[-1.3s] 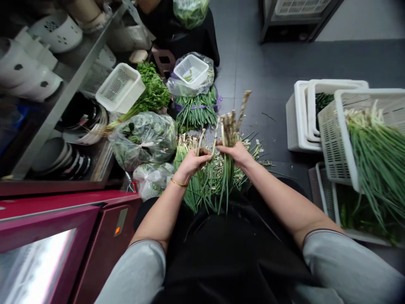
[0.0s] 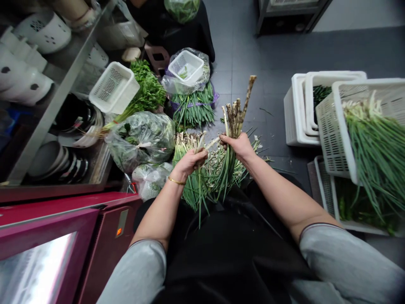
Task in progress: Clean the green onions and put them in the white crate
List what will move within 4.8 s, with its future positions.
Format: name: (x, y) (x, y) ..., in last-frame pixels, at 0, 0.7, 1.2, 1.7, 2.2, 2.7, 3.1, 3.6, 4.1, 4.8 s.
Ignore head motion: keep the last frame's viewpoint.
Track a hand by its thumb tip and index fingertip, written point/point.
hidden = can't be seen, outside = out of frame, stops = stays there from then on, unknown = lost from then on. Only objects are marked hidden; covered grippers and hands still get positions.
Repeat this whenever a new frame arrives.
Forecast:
bunch of unpeeled green onions: (232, 147) (219, 156) (235, 146) (223, 151) (219, 156) (222, 155) (239, 152) (266, 154) (243, 155) (213, 159)
bunch of peeled green onions: (199, 161) (193, 159) (196, 161) (196, 159) (196, 161) (188, 160) (171, 151) (167, 150) (201, 154) (188, 161)
left hand: (207, 151)/(205, 158) (207, 149)/(203, 149) (211, 155)/(208, 153) (210, 150)/(205, 153) (205, 151)/(202, 150) (202, 154)/(203, 153) (185, 148)/(182, 151) (176, 146)/(174, 149) (215, 148)/(216, 144) (207, 154)/(202, 154)
right hand: (218, 137)/(221, 136) (208, 154)/(210, 152) (223, 134)/(226, 135) (209, 149)/(211, 147) (207, 158)/(210, 156) (209, 157)/(212, 155) (228, 162)/(230, 160) (257, 162)/(258, 159) (232, 162)/(232, 159) (203, 161)/(203, 155)

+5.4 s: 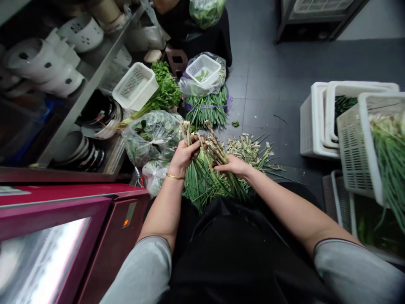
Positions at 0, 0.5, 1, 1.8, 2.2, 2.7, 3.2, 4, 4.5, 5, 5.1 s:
bunch of unpeeled green onions: (223, 162) (237, 155) (289, 146) (234, 159) (236, 161) (239, 160) (268, 156) (274, 158) (287, 148) (246, 156) (244, 153)
bunch of peeled green onions: (189, 150) (202, 161) (198, 157) (201, 161) (211, 160) (214, 160) (192, 151) (213, 158) (198, 150) (207, 154) (203, 154)
left hand: (203, 141)/(201, 143) (220, 160)/(216, 157) (210, 157)/(207, 157) (217, 150)/(214, 155) (227, 153)/(220, 159) (228, 157)/(222, 159) (200, 148)/(197, 152) (230, 150)/(225, 159) (208, 141)/(206, 144) (214, 143)/(210, 146) (211, 142)/(205, 148)
right hand: (215, 170)/(213, 165) (224, 152)/(227, 152) (288, 128)/(285, 131) (219, 159)/(222, 157) (222, 161)/(226, 160) (226, 162)/(228, 160) (253, 160)/(257, 161) (263, 162)/(267, 163) (272, 148)/(275, 150) (230, 158)/(229, 153) (234, 155)/(230, 147)

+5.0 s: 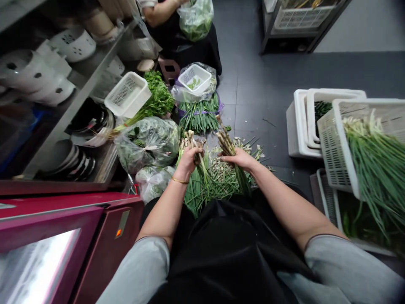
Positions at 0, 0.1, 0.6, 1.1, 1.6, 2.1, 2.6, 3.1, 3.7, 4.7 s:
bunch of unpeeled green onions: (234, 158) (232, 155) (217, 161) (216, 160) (215, 162) (224, 158) (239, 153) (240, 151) (242, 156) (228, 158)
bunch of peeled green onions: (197, 158) (193, 158) (195, 164) (186, 158) (190, 159) (194, 162) (195, 162) (197, 159) (189, 157) (195, 163)
left hand: (203, 147)/(200, 150) (201, 146)/(195, 152) (212, 155)/(207, 156) (201, 148)/(193, 152) (204, 150)/(198, 152) (208, 154)/(202, 157) (209, 162)/(205, 161) (211, 150)/(209, 151) (197, 144)/(196, 149) (208, 154)/(208, 158)
right hand: (220, 160)/(219, 156) (223, 158)/(219, 150) (206, 164)/(204, 157) (206, 167)/(208, 162) (202, 163)/(209, 164) (209, 155)/(212, 157) (226, 146)/(227, 148) (225, 146)/(228, 146) (228, 157)/(232, 159) (215, 157)/(215, 152)

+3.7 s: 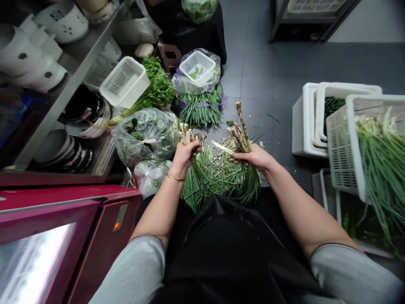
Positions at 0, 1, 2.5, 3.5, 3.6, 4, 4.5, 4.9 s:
bunch of unpeeled green onions: (247, 155) (231, 155) (221, 160) (237, 151) (246, 147) (237, 153) (258, 143) (229, 156)
bunch of peeled green onions: (190, 153) (196, 159) (195, 157) (200, 160) (202, 161) (205, 158) (200, 160) (198, 157)
left hand: (199, 140)/(197, 145) (211, 151)/(210, 155) (209, 144)/(205, 146) (218, 156)/(211, 154) (218, 158)/(211, 156) (222, 153)/(214, 155) (216, 154)/(212, 156) (213, 149)/(213, 145)
right hand: (233, 155)/(236, 158) (218, 154)/(218, 149) (209, 162)/(209, 159) (224, 143)/(226, 147) (236, 135)/(236, 139) (221, 150)/(223, 145) (245, 137)/(249, 128) (213, 157)/(217, 157)

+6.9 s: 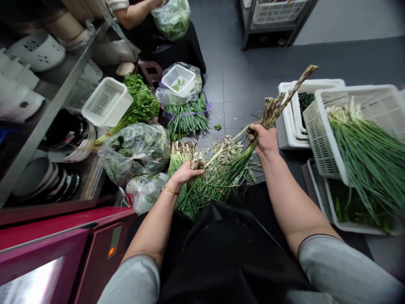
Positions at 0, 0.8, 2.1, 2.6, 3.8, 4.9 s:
bunch of unpeeled green onions: (258, 137) (268, 134) (230, 147) (216, 154) (212, 156) (234, 144)
bunch of peeled green onions: (193, 172) (189, 172) (176, 168) (192, 171) (192, 169) (189, 167)
left hand: (207, 172)/(205, 168) (202, 171)/(200, 168) (184, 161)/(192, 162) (210, 163)/(203, 165) (208, 165)/(203, 163) (203, 162)/(200, 150)
right hand: (251, 125)/(253, 128) (256, 125)/(260, 126) (219, 137)/(217, 141) (205, 149)/(206, 151) (201, 161)/(209, 161) (219, 134)/(220, 138)

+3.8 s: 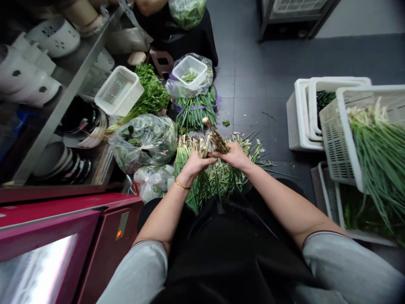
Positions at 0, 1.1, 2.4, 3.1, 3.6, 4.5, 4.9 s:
bunch of unpeeled green onions: (223, 151) (246, 140) (231, 146) (231, 150) (243, 142) (242, 138) (216, 153)
bunch of peeled green onions: (201, 162) (198, 161) (203, 163) (201, 164) (200, 165) (197, 161) (210, 176)
left hand: (218, 160)/(212, 157) (213, 156)/(209, 144) (219, 161)/(217, 158) (218, 161)/(212, 159) (215, 160)/(212, 160) (212, 153)/(212, 156) (226, 175)/(222, 179)
right hand: (212, 155)/(219, 156) (232, 129)/(232, 133) (219, 142)/(226, 149) (214, 152)/(220, 155) (232, 134)/(233, 137) (229, 135)/(236, 135) (209, 149)/(211, 149)

